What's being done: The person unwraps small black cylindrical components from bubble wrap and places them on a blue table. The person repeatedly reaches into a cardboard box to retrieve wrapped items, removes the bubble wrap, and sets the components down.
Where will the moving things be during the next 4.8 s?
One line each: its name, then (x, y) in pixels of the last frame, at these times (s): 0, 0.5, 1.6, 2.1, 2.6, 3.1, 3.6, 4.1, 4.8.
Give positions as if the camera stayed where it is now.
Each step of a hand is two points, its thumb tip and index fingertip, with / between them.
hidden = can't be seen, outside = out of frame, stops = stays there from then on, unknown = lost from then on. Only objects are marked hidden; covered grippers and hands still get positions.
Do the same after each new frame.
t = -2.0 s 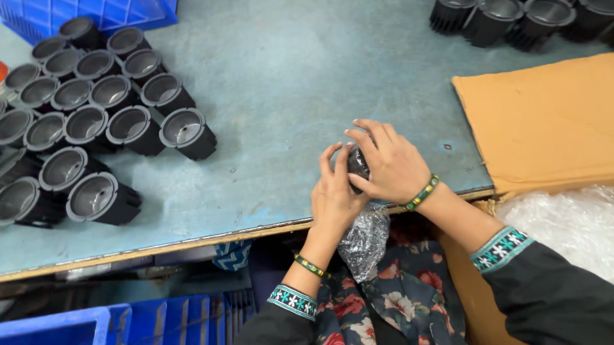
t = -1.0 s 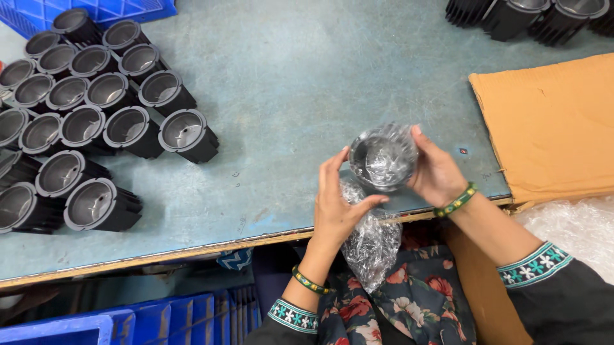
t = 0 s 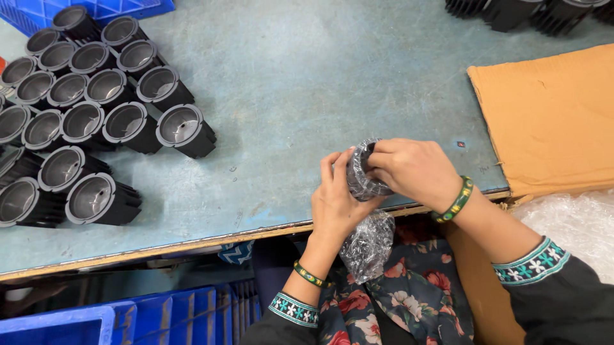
black cylindrical component: (369, 172) (366, 168) (356, 167) (359, 170) (356, 171) (365, 169) (366, 174) (381, 157) (389, 145)
clear plastic wrap: (366, 171) (376, 162) (364, 162) (374, 161) (372, 149) (380, 153) (386, 165) (396, 147) (373, 152)
left hand: (389, 194)/(350, 148) (383, 189)/(341, 149) (378, 189)/(341, 149) (375, 191)/(338, 149) (376, 190)/(338, 148) (382, 193)/(346, 150) (386, 194)/(351, 151) (386, 192)/(347, 149) (320, 173)/(316, 170)
right hand: (372, 173)/(373, 165) (422, 121)/(427, 129) (385, 189)/(386, 190) (391, 168)/(394, 164) (365, 194)/(365, 149) (396, 182)/(376, 177) (389, 200)/(375, 183) (403, 155)/(395, 145) (426, 132)/(409, 131)

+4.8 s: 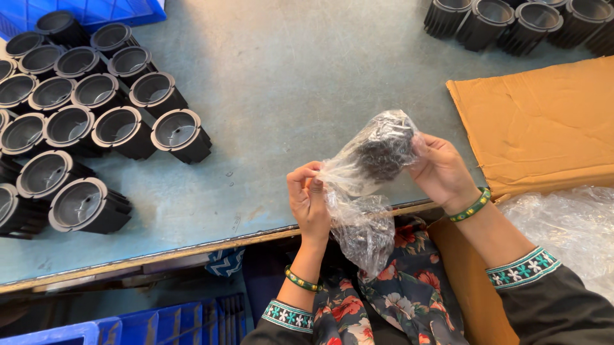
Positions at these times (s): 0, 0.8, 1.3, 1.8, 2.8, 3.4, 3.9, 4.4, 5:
black cylindrical component: (386, 151) (418, 74) (459, 26) (459, 18) (464, 38) stops
black cylindrical component: hidden hidden hidden hidden outside outside hidden hidden (371, 186)
clear plastic wrap: (369, 158) (398, 199) (394, 187) (394, 187) (381, 191) (381, 198) (361, 196) (351, 207) hidden
clear plastic wrap: hidden hidden hidden hidden outside outside hidden hidden (374, 186)
crumpled plastic wrap bunch: (366, 240) (361, 249) (361, 230) (360, 231) (358, 240) (355, 247) (355, 251) (351, 259) (354, 267)
left hand: (319, 177)/(315, 174) (358, 188)/(356, 179) (353, 180)/(353, 171) (354, 177)/(353, 170) (351, 182)/(352, 179) (347, 186)/(350, 178) (346, 193)/(334, 199) (343, 198)/(337, 189) (381, 209)/(349, 164)
right hand: (419, 140)/(403, 139) (406, 93)/(413, 70) (442, 44)/(454, 30) (438, 39)/outside outside outside unknown

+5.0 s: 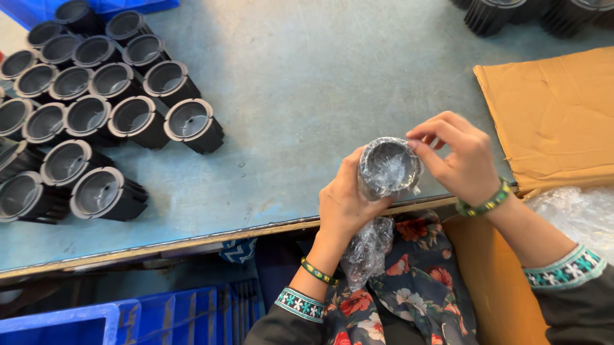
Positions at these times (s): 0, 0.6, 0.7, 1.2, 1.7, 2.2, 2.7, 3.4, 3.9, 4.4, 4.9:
black cylindrical component: (388, 169) (375, 172) (382, 172) (386, 172) (385, 176) (381, 176) (385, 176) (389, 174) (391, 174) (388, 176) (391, 166)
clear plastic wrap: (390, 169) (373, 170) (386, 170) (393, 168) (382, 170) (378, 173) (384, 168) (398, 163) (402, 170) (399, 176) (401, 162)
left hand: (397, 193)/(364, 145) (393, 192)/(360, 149) (392, 195)/(361, 150) (392, 199)/(363, 152) (395, 200)/(363, 151) (394, 200)/(364, 152) (399, 198)/(364, 152) (398, 198)/(364, 153) (396, 203)/(365, 152) (391, 204)/(364, 150) (400, 202)/(363, 151)
right hand: (409, 144)/(409, 136) (383, 171)/(383, 165) (391, 158)/(394, 152) (411, 119)/(406, 116) (390, 187)/(384, 158) (384, 179)/(389, 171) (402, 171)/(382, 152) (436, 183)/(432, 179) (439, 191)/(436, 178) (411, 192)/(397, 182) (416, 157)/(406, 146)

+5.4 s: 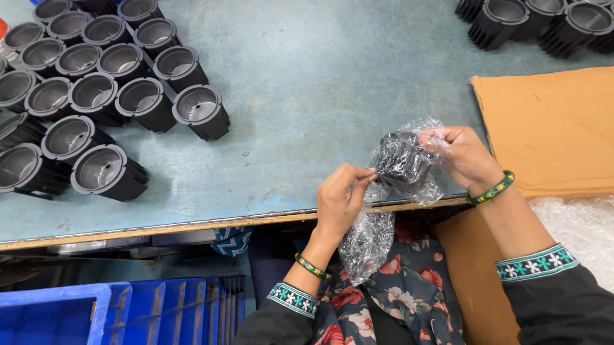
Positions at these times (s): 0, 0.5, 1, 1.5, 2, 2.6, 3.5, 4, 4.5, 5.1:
black cylindrical component: (404, 160) (402, 145) (395, 138) (396, 144) (447, 93) (475, 45) stops
clear plastic wrap: (410, 161) (399, 154) (392, 136) (388, 143) (389, 132) (394, 133) (363, 189) (463, 191) (516, 233) hidden
crumpled plastic wrap bunch: (366, 243) (372, 238) (366, 241) (367, 243) (368, 245) (364, 243) (361, 241) (461, 209) (514, 235) hidden
left hand: (372, 175)/(368, 171) (363, 171)/(358, 170) (385, 184)/(351, 152) (375, 174)/(365, 169) (366, 173)/(359, 170) (362, 174)/(361, 158) (325, 174)/(327, 167) (432, 204)/(430, 163) (393, 163)/(399, 150) (398, 168)/(402, 159)
right hand: (426, 141)/(418, 138) (432, 128)/(420, 127) (425, 131)/(418, 127) (424, 134)/(417, 129) (456, 91)/(458, 82) (466, 56)/(470, 48) (358, 254)/(362, 164) (484, 205)/(492, 170) (514, 251)/(513, 222) (493, 245)/(491, 225)

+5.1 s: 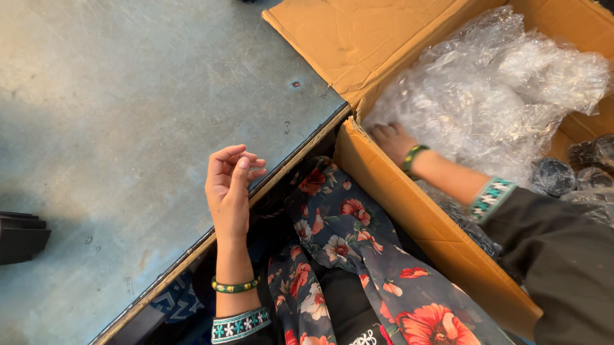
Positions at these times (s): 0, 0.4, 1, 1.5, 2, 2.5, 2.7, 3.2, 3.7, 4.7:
black cylindrical component: (552, 178) (552, 178) (550, 175) (565, 171) (450, 171) (212, 172) (220, 161) (241, 165) (241, 162) (231, 160)
clear plastic wrap: (552, 178) (552, 178) (550, 175) (565, 169) (450, 169) (213, 170) (220, 162) (248, 169) (245, 163) (241, 150)
left hand: (243, 159)/(243, 148) (247, 152)/(246, 141) (247, 134)/(243, 129) (250, 149)/(247, 141) (263, 164)/(245, 142) (269, 164)/(205, 135) (263, 162)/(201, 143) (277, 169)/(234, 143) (272, 170)/(229, 142) (269, 166)/(213, 139)
right hand: (382, 151)/(371, 136) (556, 93)/(546, 84) (528, 198)/(539, 176) (549, 179)/(557, 162) unknown

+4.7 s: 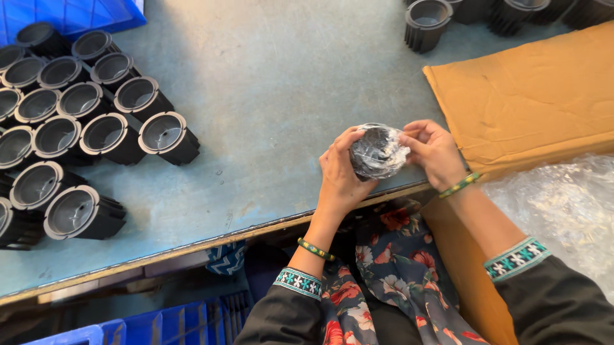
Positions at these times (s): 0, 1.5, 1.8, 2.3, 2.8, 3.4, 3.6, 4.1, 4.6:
black cylindrical component: (372, 153) (375, 155) (381, 162) (381, 158) (403, 145) (400, 105) (395, 76) (412, 37) (458, 9)
clear plastic wrap: (379, 150) (388, 159) (391, 166) (388, 159) (403, 143) (341, 140) (352, 142) (360, 140) (366, 144)
left hand: (382, 175)/(359, 131) (385, 180)/(365, 131) (385, 181)/(372, 135) (381, 179)/(368, 131) (387, 177)/(368, 139) (322, 153)/(308, 133) (328, 157)/(324, 138) (335, 158)/(337, 135) (337, 161)/(342, 137)
right hand: (407, 134)/(407, 130) (411, 163)/(404, 157) (391, 179)/(389, 164) (378, 184)/(379, 162) (431, 150)/(423, 137) (396, 127)/(394, 111) (391, 98)/(393, 79) (402, 55)/(408, 42) (440, 22)/(451, 16)

